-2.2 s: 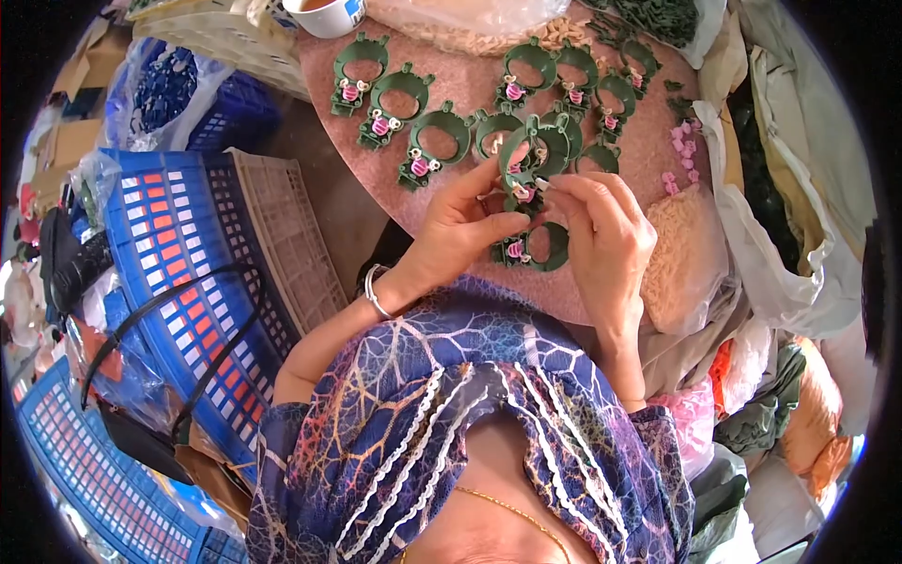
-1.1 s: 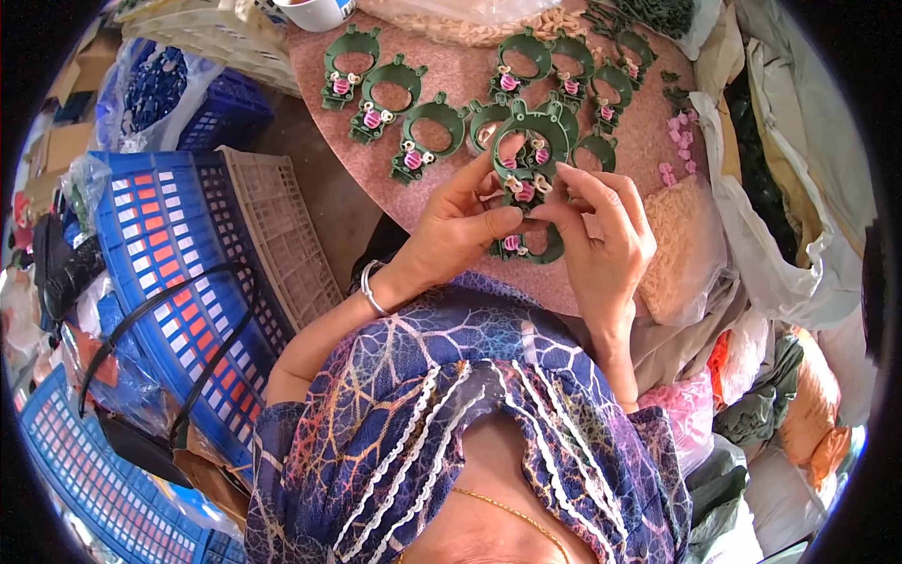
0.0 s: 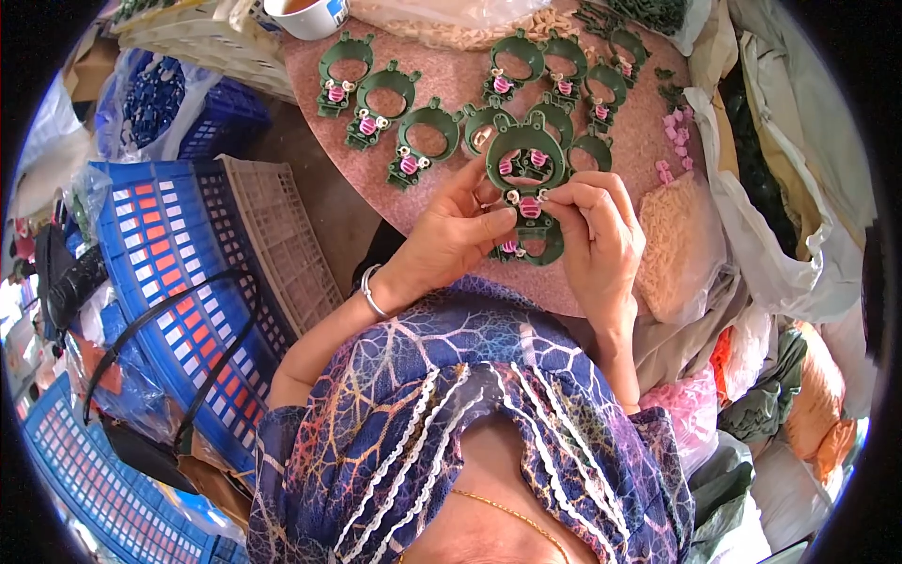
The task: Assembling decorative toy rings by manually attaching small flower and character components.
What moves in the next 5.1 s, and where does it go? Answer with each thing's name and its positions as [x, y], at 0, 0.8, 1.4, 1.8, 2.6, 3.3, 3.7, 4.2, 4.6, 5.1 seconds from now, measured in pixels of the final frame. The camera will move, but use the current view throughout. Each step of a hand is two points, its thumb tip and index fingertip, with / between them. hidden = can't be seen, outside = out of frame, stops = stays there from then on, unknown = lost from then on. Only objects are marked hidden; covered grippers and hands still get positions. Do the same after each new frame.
green bear-shaped toy ring: [527, 172] [491, 179] [502, 183] [508, 170] [515, 173] [516, 179] [523, 191] [522, 192] [527, 199] [516, 198]
small clear bag of beige parts: [679, 248] [679, 248] [668, 234] [669, 241] [677, 246] stops
small beige toy arm piece: hidden hidden hidden hidden hidden [557, 197] [542, 204] stops
left hand: [515, 213]/[510, 141] [499, 219]/[493, 154] [505, 221]/[504, 155] [510, 208]/[517, 154] [508, 209]/[516, 152] [510, 220]/[521, 157] [518, 241]/[523, 169] [514, 244]/[530, 161] [518, 253]/[526, 173] [519, 254]/[511, 151]
right hand: [553, 203]/[556, 193] [650, 187]/[655, 180] [692, 256]/[695, 247] [700, 250]/[704, 235] [717, 234]/[717, 221] [564, 206]/[565, 192] [557, 219]/[559, 206] [537, 228]/[580, 179] [535, 226]/[559, 186] [539, 215]/[568, 208]

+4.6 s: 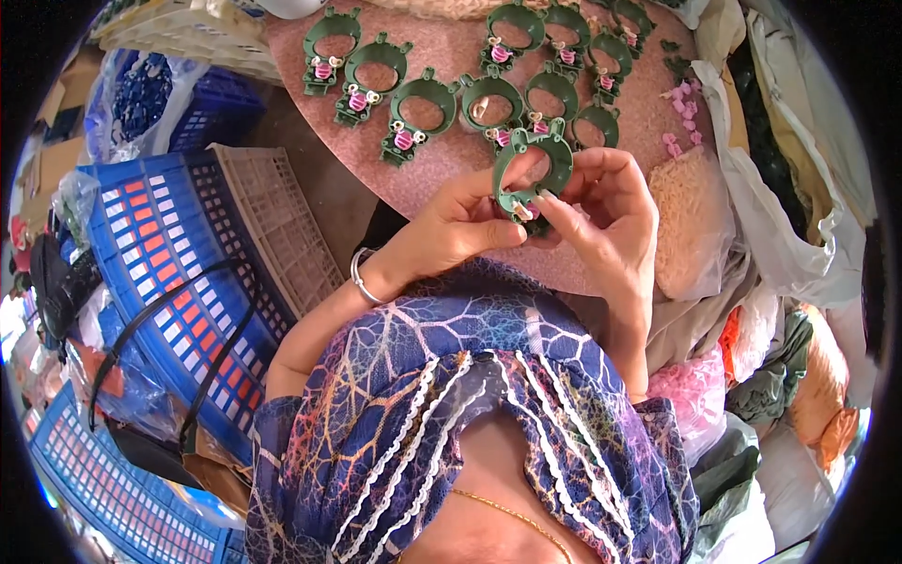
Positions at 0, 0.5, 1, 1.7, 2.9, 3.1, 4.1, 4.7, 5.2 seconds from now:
green bear-shaped toy ring: [530, 175] [519, 173] [515, 156] [524, 170] [523, 145] [511, 147] [528, 155] [507, 158] [426, 164]
small beige toy arm piece: [541, 183] [539, 179] [538, 175] [536, 190] [534, 164] [534, 167] [538, 183] hidden hidden
left hand: [521, 232]/[528, 147] [523, 233]/[512, 124] [508, 209]/[513, 149] [520, 232]/[534, 151] [498, 175]/[517, 130] [500, 182]/[515, 134] [488, 165]/[524, 136] [500, 214]/[497, 166] [373, 179]/[405, 179]
right hand: [540, 203]/[564, 161] [543, 192]/[574, 183] [556, 201]/[573, 190] [554, 203]/[553, 190] [546, 176]/[566, 135] [528, 179]/[542, 150] [579, 159]/[591, 110] [550, 166]/[540, 140] [675, 147]/[675, 136]

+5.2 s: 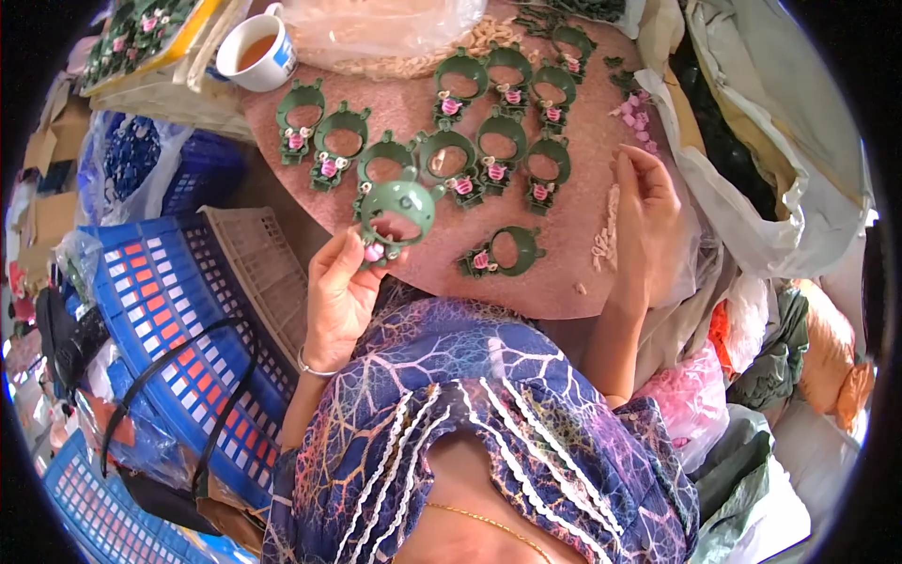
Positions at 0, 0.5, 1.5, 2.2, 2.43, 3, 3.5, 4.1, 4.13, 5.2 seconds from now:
green bear-shaped toy ring: [392, 220] [404, 270] [370, 199] [397, 170] [410, 169] [422, 176] [385, 190] [382, 179] [388, 173] [416, 193]
small dark green plastic piece: hidden hidden hidden hidden hidden hidden hidden [599, 83] [605, 86] [424, 221]
left hand: [347, 239]/[376, 235] [369, 267]/[388, 278] [336, 229]/[362, 234] [364, 200]/[383, 191] [377, 203]/[388, 182] [401, 211]/[394, 190] [349, 216]/[367, 200] [356, 206]/[372, 197] [359, 203]/[375, 195] [411, 223]/[394, 196]
right hand: [623, 162]/[621, 151] [620, 127]/[615, 111] [623, 91]/[620, 80] [439, 225]/[437, 223] [441, 224]/[436, 227] [445, 216]/[444, 209] [643, 100]/[639, 86] [617, 85]/[609, 79] [616, 81]/[608, 78] [426, 226]/[426, 202]

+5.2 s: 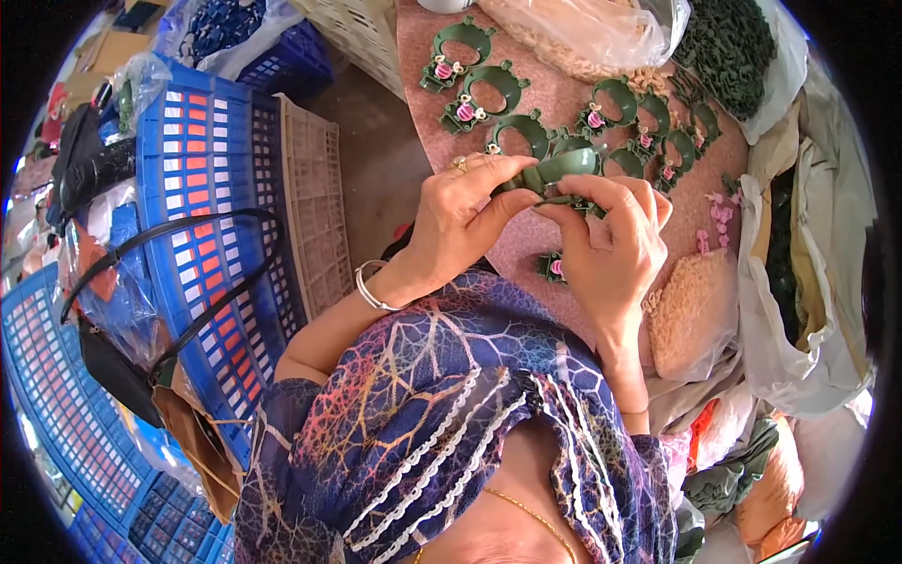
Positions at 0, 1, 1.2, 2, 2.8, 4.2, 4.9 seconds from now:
right hand: [549, 204]/[568, 183] [666, 208]/[670, 195] [668, 216]/[668, 207] [700, 223]/[707, 212] [697, 206]/[697, 192] [651, 488]/[664, 483] [653, 458]/[673, 454]

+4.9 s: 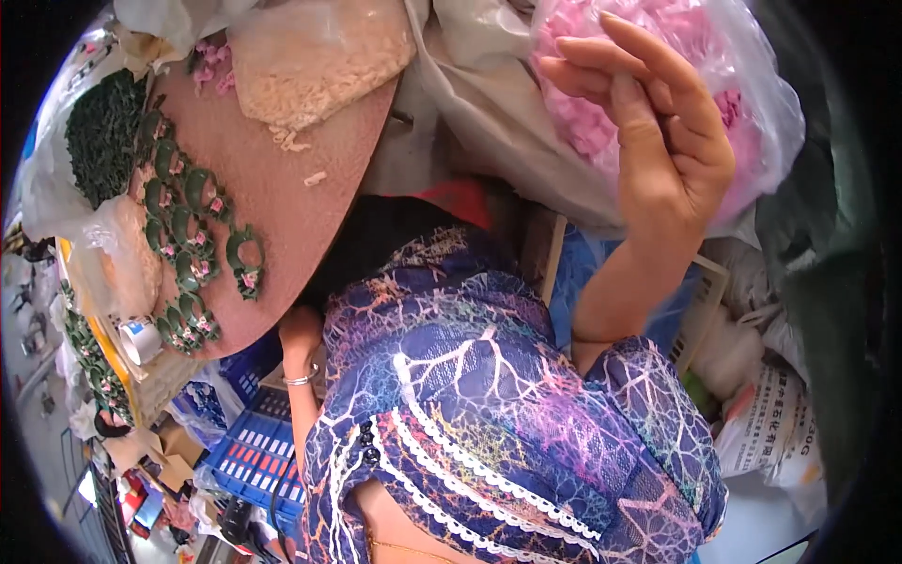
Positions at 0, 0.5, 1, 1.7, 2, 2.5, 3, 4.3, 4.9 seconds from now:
small clear bag of beige parts: [321, 63] [321, 63] [321, 63] outside [290, 13] [282, 18] stops
left hand: [317, 310]/[312, 310] [331, 291]/[318, 268] [340, 286]/[328, 273] [342, 292]/[324, 281] [344, 309]/[335, 309] [309, 306]/[261, 307] [315, 265]/[262, 270] [300, 261]/[251, 277] [289, 265]/[244, 283]
right hand: [625, 75]/[613, 16] [400, 150]/[380, 110] [319, 132]/[314, 112] [379, 42]/outside [349, 37]/outside [294, 98]/[274, 93] [290, 100]/[283, 92] [199, 243]/[201, 248] [182, 244]/[179, 253]

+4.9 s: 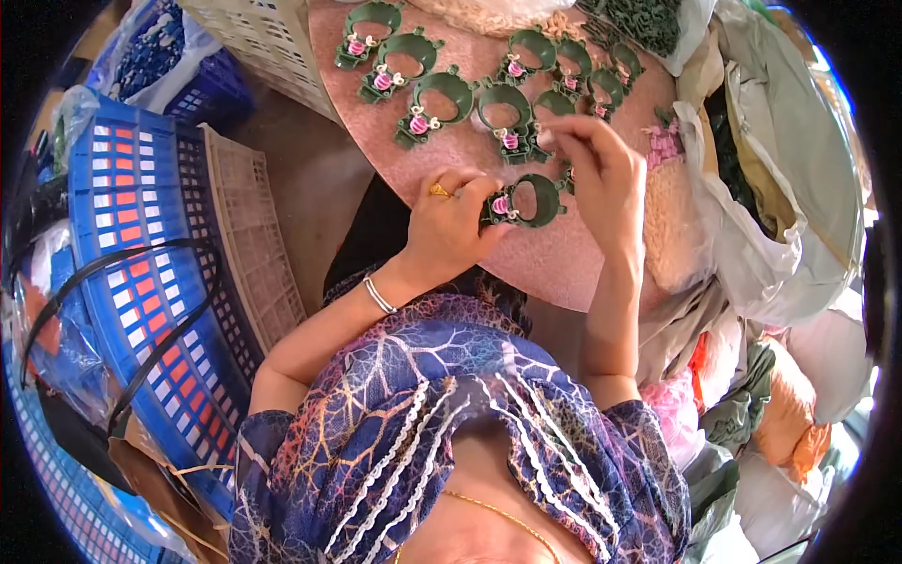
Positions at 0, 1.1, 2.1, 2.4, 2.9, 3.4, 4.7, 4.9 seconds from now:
green bear-shaped toy ring: [523, 203] [505, 208] [520, 192] [535, 197] [526, 194] [519, 203] stops
small beige toy arm piece: [543, 137] hidden [501, 188] [493, 192] [480, 198] [483, 192] hidden hidden
left hand: [507, 227]/[497, 184] [502, 228]/[497, 187] [507, 224]/[484, 184] [485, 229]/[472, 199] [489, 233]/[476, 195] [496, 247]/[483, 199] [483, 254]/[481, 211] [485, 256]/[478, 208]
right hand: [567, 135]/[553, 122] [535, 200]/[513, 164] [552, 196]/[595, 154] [503, 200]/[563, 153] [633, 218]/[643, 205] [633, 202]/[639, 192] [602, 48]/[594, 33] [596, 47]/[587, 40]

